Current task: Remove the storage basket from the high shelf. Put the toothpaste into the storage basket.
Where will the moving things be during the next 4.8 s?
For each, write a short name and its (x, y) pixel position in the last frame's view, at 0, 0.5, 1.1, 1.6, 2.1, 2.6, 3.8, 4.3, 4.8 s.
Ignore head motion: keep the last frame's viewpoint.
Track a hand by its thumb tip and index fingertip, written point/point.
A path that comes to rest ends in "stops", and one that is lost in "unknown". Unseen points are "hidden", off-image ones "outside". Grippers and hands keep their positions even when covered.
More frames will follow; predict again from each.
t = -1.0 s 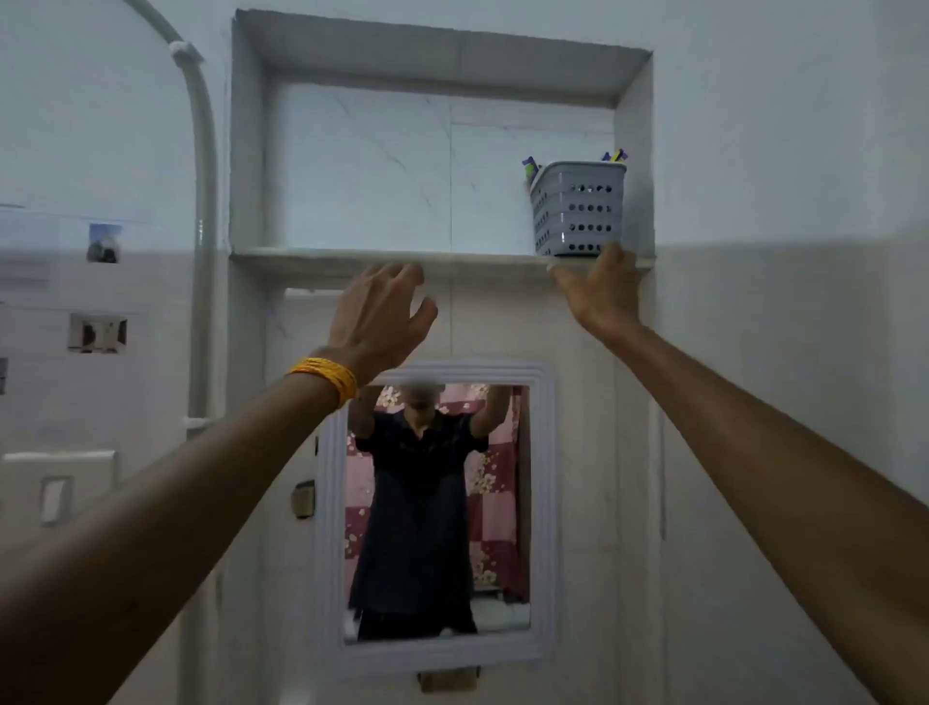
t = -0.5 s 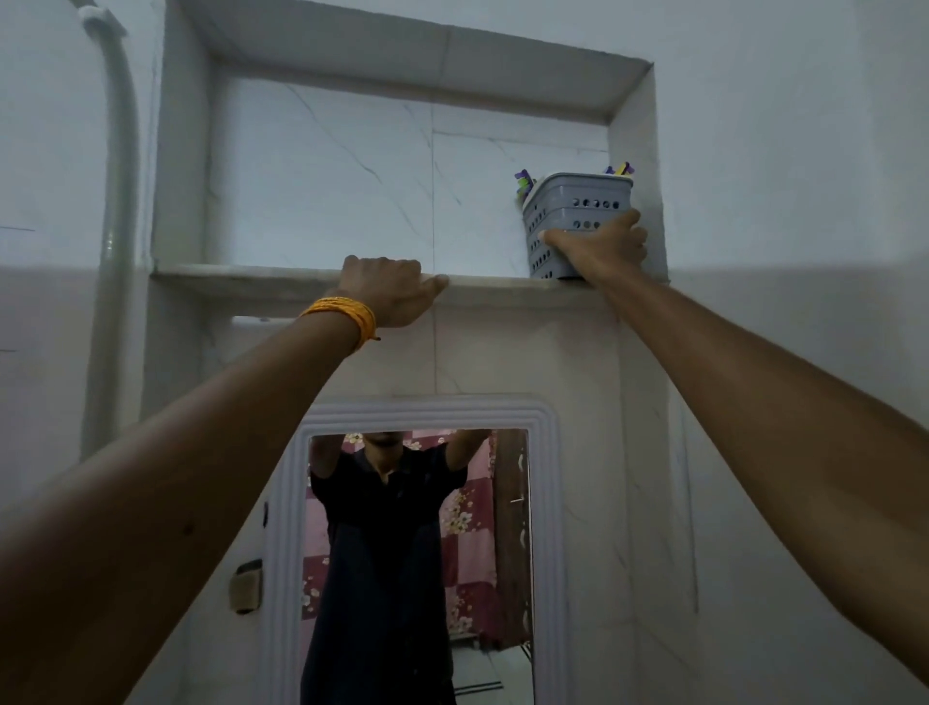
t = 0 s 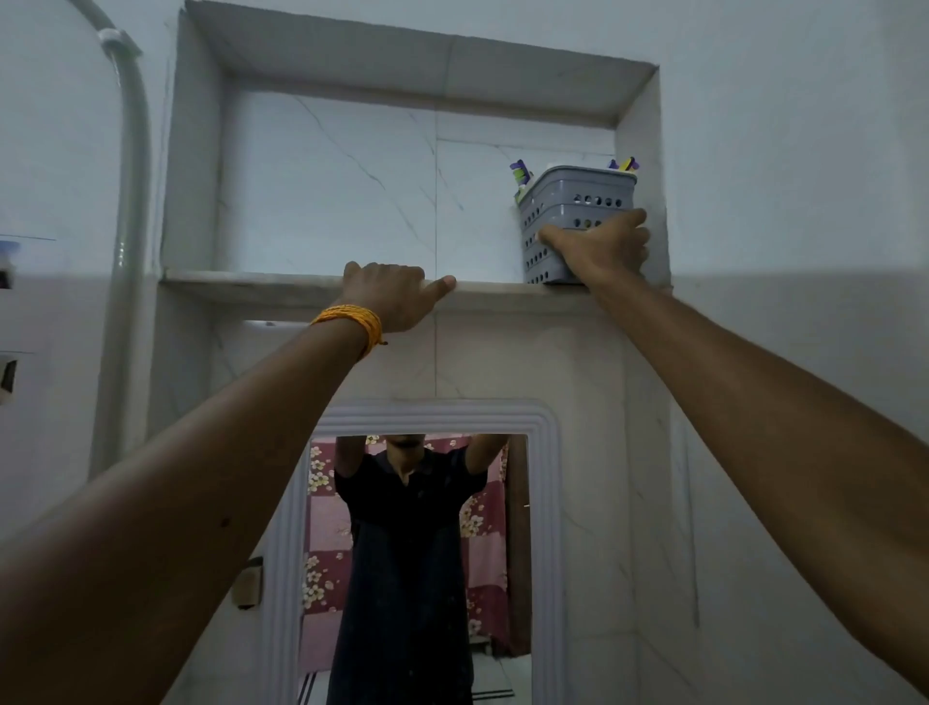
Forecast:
gray perforated storage basket with toothbrushes: (578, 224) (603, 251) outside outside outside outside outside outside outside
left hand: (447, 277)/(407, 301) (431, 341)/(414, 317) outside outside outside outside outside outside outside
right hand: (540, 230)/(621, 220) (556, 267)/(645, 243) outside outside outside outside outside outside outside

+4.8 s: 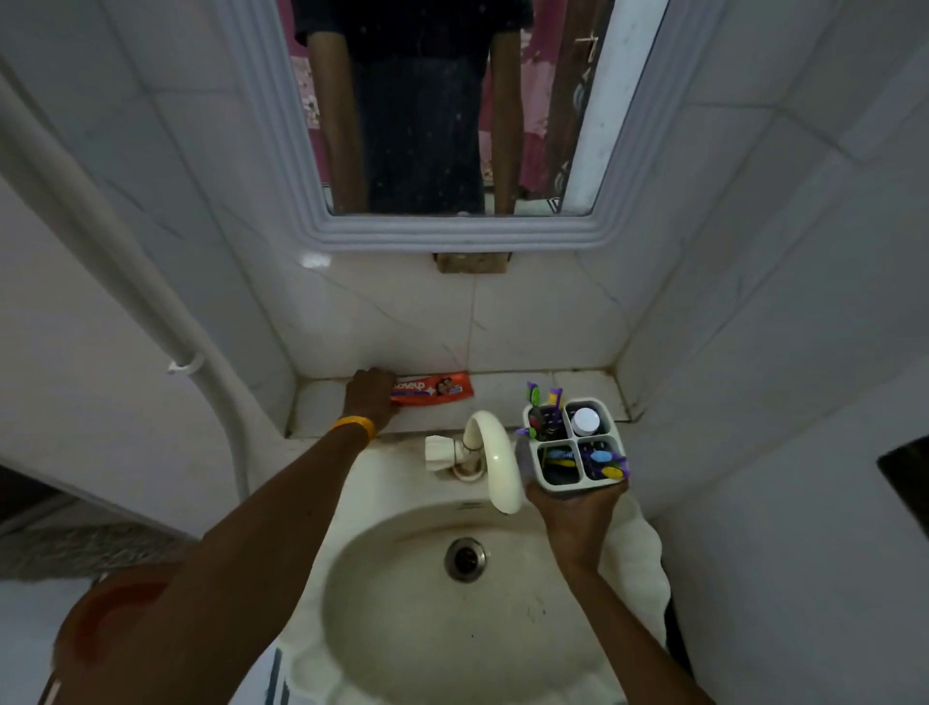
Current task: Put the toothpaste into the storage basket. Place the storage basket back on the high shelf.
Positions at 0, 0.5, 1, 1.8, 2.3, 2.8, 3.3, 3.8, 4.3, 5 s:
gray perforated storage basket with toothbrushes: (575, 448) (577, 445) (576, 448) (586, 447) (574, 446) (652, 342) hidden hidden hidden hidden
blue and red tube with white cap: (585, 423) (588, 422) (591, 424) (590, 423) (586, 421) (692, 261) hidden hidden hidden hidden
red Closeup toothpaste tube with red cap: (425, 388) (455, 348) (578, 417) (565, 449) (559, 464) (645, 300) hidden hidden hidden hidden
left hand: (400, 406)/(396, 383) (461, 336)/(436, 335) (597, 389)/(560, 389) (584, 466)/(559, 439) (543, 369)/(503, 387) (537, 224)/(505, 209) unknown
right hand: (524, 488)/(594, 453) (524, 483)/(599, 446) (522, 485)/(602, 445) (538, 480)/(600, 456) (525, 484)/(599, 451) (597, 347)/(707, 306) unknown

